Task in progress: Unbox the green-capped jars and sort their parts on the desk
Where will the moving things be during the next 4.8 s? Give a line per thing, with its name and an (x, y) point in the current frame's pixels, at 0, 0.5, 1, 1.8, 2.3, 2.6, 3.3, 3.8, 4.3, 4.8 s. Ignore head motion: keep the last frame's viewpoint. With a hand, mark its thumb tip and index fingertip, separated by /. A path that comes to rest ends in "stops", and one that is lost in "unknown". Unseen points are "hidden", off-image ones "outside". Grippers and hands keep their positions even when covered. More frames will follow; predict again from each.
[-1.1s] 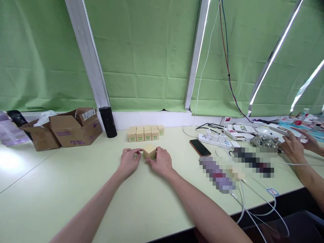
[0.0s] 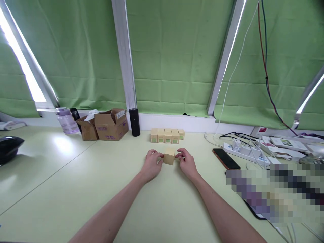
left hand: (161, 161)/(166, 158) (160, 162)/(164, 160) (171, 164)/(164, 154) (166, 160)/(164, 150) (165, 159)/(168, 153) (165, 160)/(169, 153) (165, 161)/(169, 153) (166, 162)/(170, 153) (164, 163)/(169, 153) (164, 159)/(166, 151)
right hand: (180, 157)/(177, 151) (180, 157)/(177, 152) (179, 158)/(176, 151) (174, 154)/(175, 149) (173, 159)/(173, 147) (173, 160)/(173, 148) (172, 159)/(174, 150) (172, 159)/(174, 150) (177, 156)/(179, 146) (174, 163)/(168, 158)

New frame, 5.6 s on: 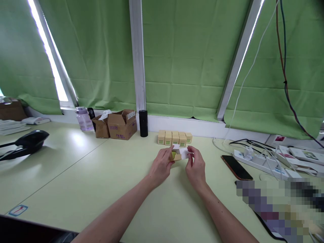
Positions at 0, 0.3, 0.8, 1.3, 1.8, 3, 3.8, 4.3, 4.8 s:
small tan carton with green label: (176, 155) (175, 154) (174, 154) (175, 155) (177, 159) (168, 148) (168, 148) (172, 152) (179, 150)
green jar cap: (174, 155) (173, 154) (173, 154) (174, 155) hidden (187, 157) (182, 162) hidden hidden
clear jar body: hidden hidden hidden hidden hidden (186, 161) (182, 166) stops
left hand: (171, 161)/(174, 146) (171, 160)/(174, 145) (170, 160)/(172, 144) (170, 161)/(174, 146) (173, 163)/(180, 150) (167, 151)/(162, 140) (161, 145)/(166, 147) (166, 147)/(170, 148) (171, 155)/(173, 148)
right hand: (191, 156)/(187, 148) (184, 157)/(179, 155) (182, 161)/(181, 163) (181, 161)/(179, 156) (181, 158)/(181, 161) (189, 152)/(189, 154) (185, 156)/(184, 153) (177, 155)/(176, 154) (184, 152)/(180, 152)

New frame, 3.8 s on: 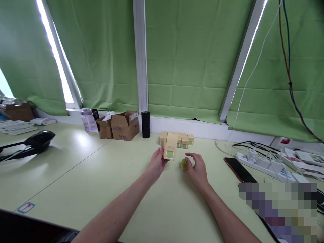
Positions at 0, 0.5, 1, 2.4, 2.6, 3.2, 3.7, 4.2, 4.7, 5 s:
small tan carton with green label: (170, 149) (174, 153) (181, 151) (179, 153) (181, 150) (181, 151) (182, 151) (183, 154) (178, 146) (179, 153)
left hand: (163, 146)/(168, 148) (168, 149)/(172, 149) (173, 156)/(175, 149) (177, 163)/(175, 151) (176, 163)/(174, 150) (174, 156)/(176, 151) (176, 156)/(177, 154) (177, 157)/(176, 161) (170, 151)/(169, 153) (167, 153)/(174, 153)
right hand: (187, 157)/(186, 154) (179, 156)/(178, 156) (186, 154)/(183, 153) (181, 156)/(182, 153) (183, 155)/(183, 154) (184, 153)/(184, 156) (185, 153)/(182, 155) (184, 155)/(183, 155) (178, 159)/(179, 157) (170, 171)/(173, 171)

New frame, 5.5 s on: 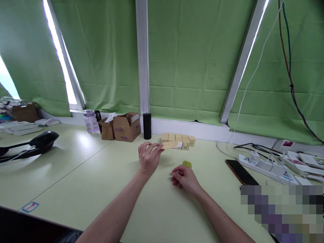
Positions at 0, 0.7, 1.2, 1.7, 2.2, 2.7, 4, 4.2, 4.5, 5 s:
small tan carton with green label: (167, 146) (146, 152) stops
green jar cap: (187, 164) (187, 164) (187, 164) (187, 164) (187, 165) (186, 157) (177, 160) stops
clear jar body: hidden hidden hidden (186, 170) (186, 169) (187, 161) (183, 160) (183, 161) (180, 163) (181, 164)
left hand: (161, 149)/(163, 146) (142, 150)/(141, 155) (141, 150)/(139, 156) (140, 147)/(136, 148) (164, 155)/(166, 152) (172, 163)/(176, 157) (176, 158)/(175, 157) (175, 158)/(173, 158) (174, 156)/(172, 157) (174, 159)/(175, 160)
right hand: (171, 173)/(173, 174) (171, 173)/(173, 175) (171, 173)/(173, 175) (187, 158)/(189, 159) (188, 173)/(187, 163) (190, 158)/(184, 155) (179, 165)/(185, 151) (178, 166)/(184, 152) (178, 168)/(183, 152) (178, 168)/(181, 154)

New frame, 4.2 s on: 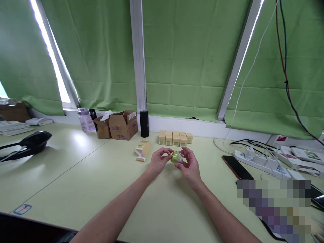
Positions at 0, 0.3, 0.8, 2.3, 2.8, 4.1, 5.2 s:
green jar cap: (175, 157) (174, 158) (175, 159) (161, 150) (162, 150) (171, 159) (179, 154)
clear jar body: (180, 158) (177, 160) (178, 161) (189, 150) (200, 154) stops
white inner jar cup: (179, 157) hidden hidden (166, 150) (166, 150) (174, 159) (183, 155)
left hand: (173, 155)/(171, 155) (171, 154)/(169, 155) (172, 157)/(173, 157) (161, 148)/(158, 150) (160, 148)/(158, 150) (171, 155)/(168, 158) (169, 150)/(167, 150)
right hand: (176, 163)/(182, 149) (175, 165)/(180, 149) (176, 165)/(178, 151) (189, 153)/(193, 144) (202, 156)/(203, 151) (180, 162)/(172, 155) (181, 154)/(182, 153)

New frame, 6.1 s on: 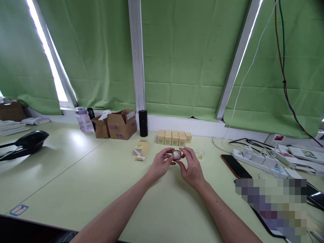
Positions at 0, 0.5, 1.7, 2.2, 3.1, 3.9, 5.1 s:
green jar cap: (176, 155) (174, 156) (173, 156) (173, 155) (169, 151) stops
white inner jar cup: (177, 155) (178, 157) (177, 157) (178, 156) (187, 150) (190, 146) hidden
left hand: (176, 156)/(175, 151) (175, 159)/(176, 152) (173, 161)/(177, 153) (179, 159)/(177, 152) (171, 153)/(169, 147) stops
right hand: (180, 159)/(178, 149) (178, 160)/(175, 153) (178, 160)/(176, 154) (178, 157)/(177, 154) (191, 148)/(187, 147) (191, 148)/(191, 142) (182, 160)/(179, 151)

